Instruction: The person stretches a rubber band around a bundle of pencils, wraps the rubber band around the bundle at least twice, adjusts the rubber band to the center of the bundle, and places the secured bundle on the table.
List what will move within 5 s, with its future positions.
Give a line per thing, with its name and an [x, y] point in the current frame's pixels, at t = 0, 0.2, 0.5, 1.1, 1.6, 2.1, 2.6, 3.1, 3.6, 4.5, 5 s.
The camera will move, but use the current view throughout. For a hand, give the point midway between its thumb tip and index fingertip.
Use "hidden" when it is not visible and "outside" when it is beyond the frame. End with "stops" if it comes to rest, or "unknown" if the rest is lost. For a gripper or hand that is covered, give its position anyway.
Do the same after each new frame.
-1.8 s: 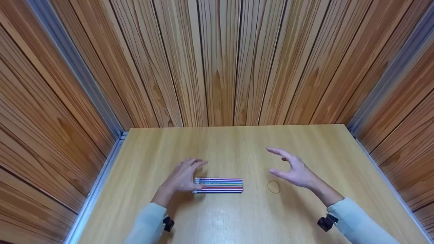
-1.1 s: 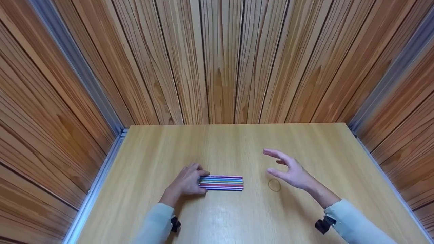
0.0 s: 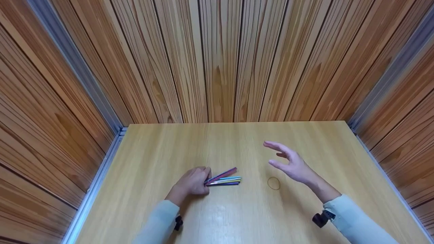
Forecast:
bundle of colored pencils: [217, 180] [216, 180] [216, 178] [217, 176] [216, 175] [214, 166] [214, 159] [219, 158] [225, 158] [223, 158] [221, 159]
left hand: [212, 185] [212, 183] [212, 182] [212, 180] [213, 178] [210, 170] [210, 164] [213, 162] [220, 162] stops
right hand: [270, 152] [271, 149] [273, 144] [272, 145] [277, 140] [277, 143] [273, 146] [269, 149] [258, 157] [252, 159] [251, 160]

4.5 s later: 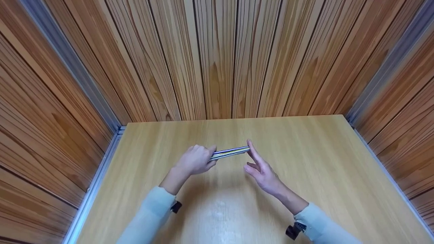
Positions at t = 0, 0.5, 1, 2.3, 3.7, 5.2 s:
bundle of colored pencils: [221, 154] [220, 155] [221, 155] [212, 152] [210, 155] [208, 157]
tan rubber band: [273, 178] [273, 178] [273, 178] [273, 178] [272, 178] [271, 162]
left hand: [218, 158] [219, 159] [219, 159] [211, 158] [209, 161] [208, 162]
right hand: [251, 154] [250, 155] [250, 157] [261, 151] [276, 185] [274, 159]

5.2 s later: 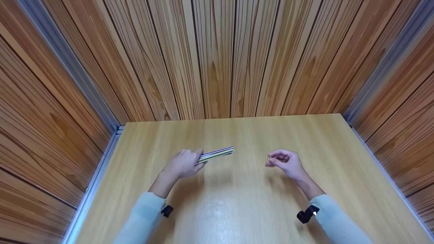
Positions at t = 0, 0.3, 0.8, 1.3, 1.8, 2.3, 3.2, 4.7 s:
bundle of colored pencils: [207, 157] [206, 156] [206, 156] [205, 156] [205, 154] [216, 150] [232, 163] [217, 147]
tan rubber band: [269, 161] [268, 161] [268, 158] [269, 157] [269, 154] [261, 152] [248, 155] [235, 150]
left hand: [207, 162] [206, 162] [206, 161] [204, 161] [205, 159] [215, 155] [228, 166] [218, 153]
right hand: [273, 158] [271, 158] [270, 161] [266, 159] [266, 158] [257, 156] [244, 157] [234, 163]

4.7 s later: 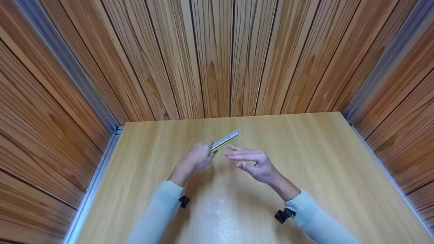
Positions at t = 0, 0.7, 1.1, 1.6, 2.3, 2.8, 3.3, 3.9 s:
bundle of colored pencils: [216, 146] [223, 141] [222, 144] [230, 151] [229, 167] [227, 166] [219, 144] [225, 138]
tan rubber band: [235, 149] [241, 143] [243, 136] [248, 143] [246, 155] [241, 157] [235, 152] [256, 142]
left hand: [218, 152] [229, 147] [226, 146] [229, 152] [227, 170] [227, 168] [220, 151] [228, 141]
right hand: [234, 161] [247, 144] [254, 134] [249, 140] [241, 152] [237, 156] [234, 169] [260, 144]

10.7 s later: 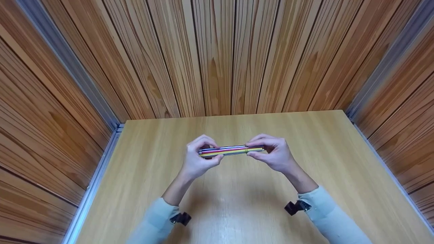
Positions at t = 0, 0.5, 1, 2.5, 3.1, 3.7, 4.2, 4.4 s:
left hand: [224, 152] [226, 153] [226, 154] [229, 155] [229, 154] [230, 157] stops
right hand: [251, 151] [251, 152] [249, 153] [245, 155] [247, 155] [245, 157] stops

